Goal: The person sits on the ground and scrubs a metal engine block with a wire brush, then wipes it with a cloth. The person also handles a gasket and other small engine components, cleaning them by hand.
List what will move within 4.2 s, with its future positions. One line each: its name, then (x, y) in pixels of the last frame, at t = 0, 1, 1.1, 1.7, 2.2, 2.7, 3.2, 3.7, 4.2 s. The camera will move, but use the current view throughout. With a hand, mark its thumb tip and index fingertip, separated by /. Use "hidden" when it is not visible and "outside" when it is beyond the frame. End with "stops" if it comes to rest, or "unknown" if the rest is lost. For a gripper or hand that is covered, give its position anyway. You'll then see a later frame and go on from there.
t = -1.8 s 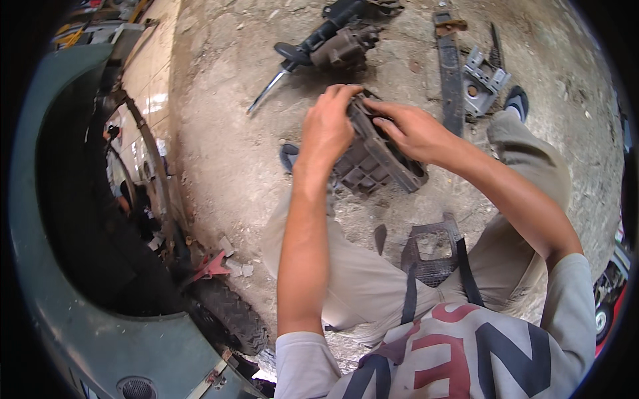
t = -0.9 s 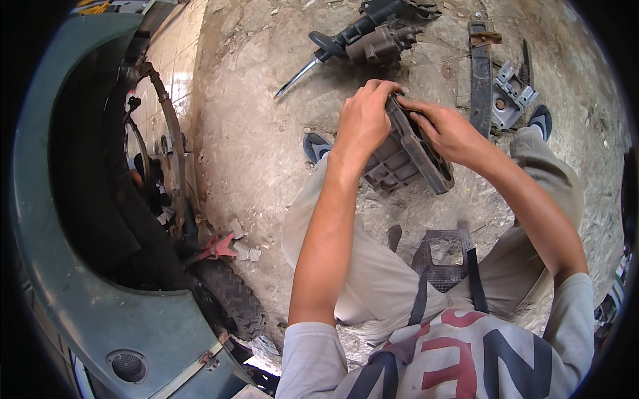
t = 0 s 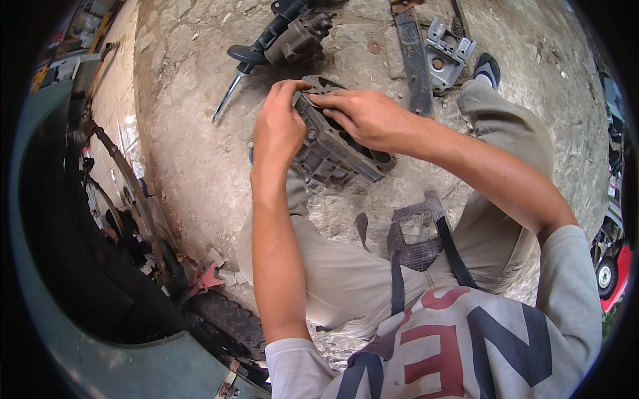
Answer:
left hand: (285, 106)/(303, 84) (278, 99)/(294, 88) (279, 99)/(295, 88) (281, 98)/(299, 88) (288, 95)/(304, 89) (288, 92)/(305, 83) (288, 90)/(296, 76) (292, 73)/(294, 69) (303, 72)/(305, 76)
right hand: (328, 111)/(314, 97) (337, 113)/(311, 92) (339, 112)/(313, 91) (342, 113)/(313, 93) (341, 114)/(313, 94) (328, 118)/(313, 94) (306, 112)/(310, 89) (305, 110)/(316, 99) (307, 106)/(320, 107)

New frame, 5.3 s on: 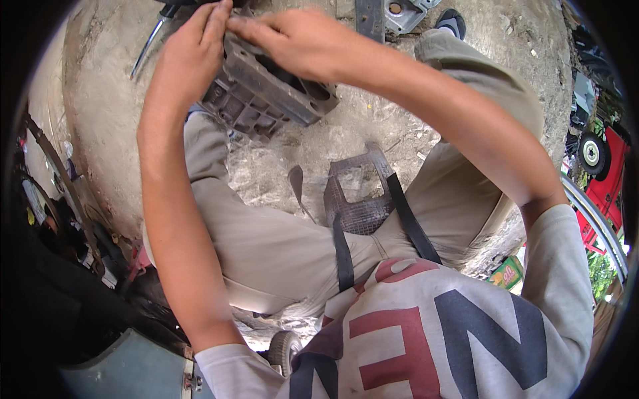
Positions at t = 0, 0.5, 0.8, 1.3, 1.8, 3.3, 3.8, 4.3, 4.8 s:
grey metal engine block: (262, 80) (263, 80) (255, 78) (254, 79) (245, 87) (257, 83) (256, 89) (253, 90) (260, 99)
left hand: (219, 15)/(223, 8) (225, 19)/(225, 15) (229, 20)/(230, 16) (233, 17)/(236, 16) (239, 14)/(237, 17) (225, 1)/(228, 6) (227, 4)/(227, 4) (222, 1)/(226, 0) outside
right hand: (221, 37)/(244, 37) (225, 46)/(236, 40) (230, 57)/(239, 37) (244, 44)/(248, 31) (254, 30)/(259, 24) (254, 6)/(258, 34) (242, 10)/(246, 31) (239, 17)/(237, 22) (242, 3)/(252, 33)

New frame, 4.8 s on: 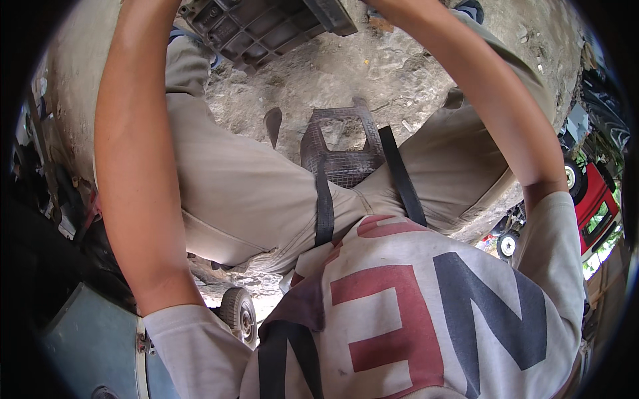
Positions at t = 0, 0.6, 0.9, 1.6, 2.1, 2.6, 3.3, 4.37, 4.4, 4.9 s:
grey metal engine block: (266, 14) (261, 9) (259, 7) outside outside outside (268, 0) outside outside outside

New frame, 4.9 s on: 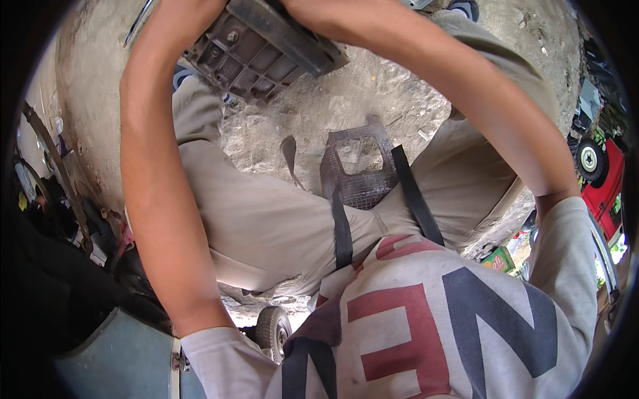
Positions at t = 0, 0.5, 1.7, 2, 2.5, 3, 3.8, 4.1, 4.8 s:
right hand: outside outside outside outside/(289, 3) outside outside outside/(279, 6) (264, 1)/(280, 8) (272, 0)/(286, 6)

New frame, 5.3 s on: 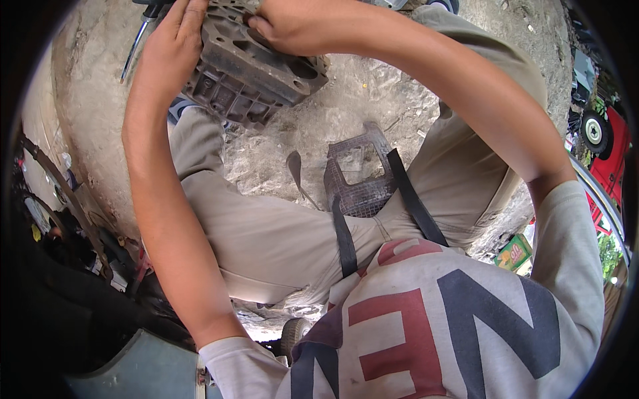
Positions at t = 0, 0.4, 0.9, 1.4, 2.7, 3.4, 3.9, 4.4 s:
dark brown piece of sandpaper: (255, 30) (227, 28) (258, 33) (242, 24) (269, 29) (267, 34) (274, 26) (293, 31)
left hand: (188, 5)/outside (188, 6)/outside outside (185, 7)/(193, 2) outside outside/(199, 3) outside outside
right hand: (243, 22)/(263, 32) (226, 32)/(238, 36) (247, 28)/(263, 31) (245, 30)/(261, 33) (258, 28)/(277, 36) (263, 26)/(287, 37) (266, 26)/(293, 35) (267, 15)/(289, 22)

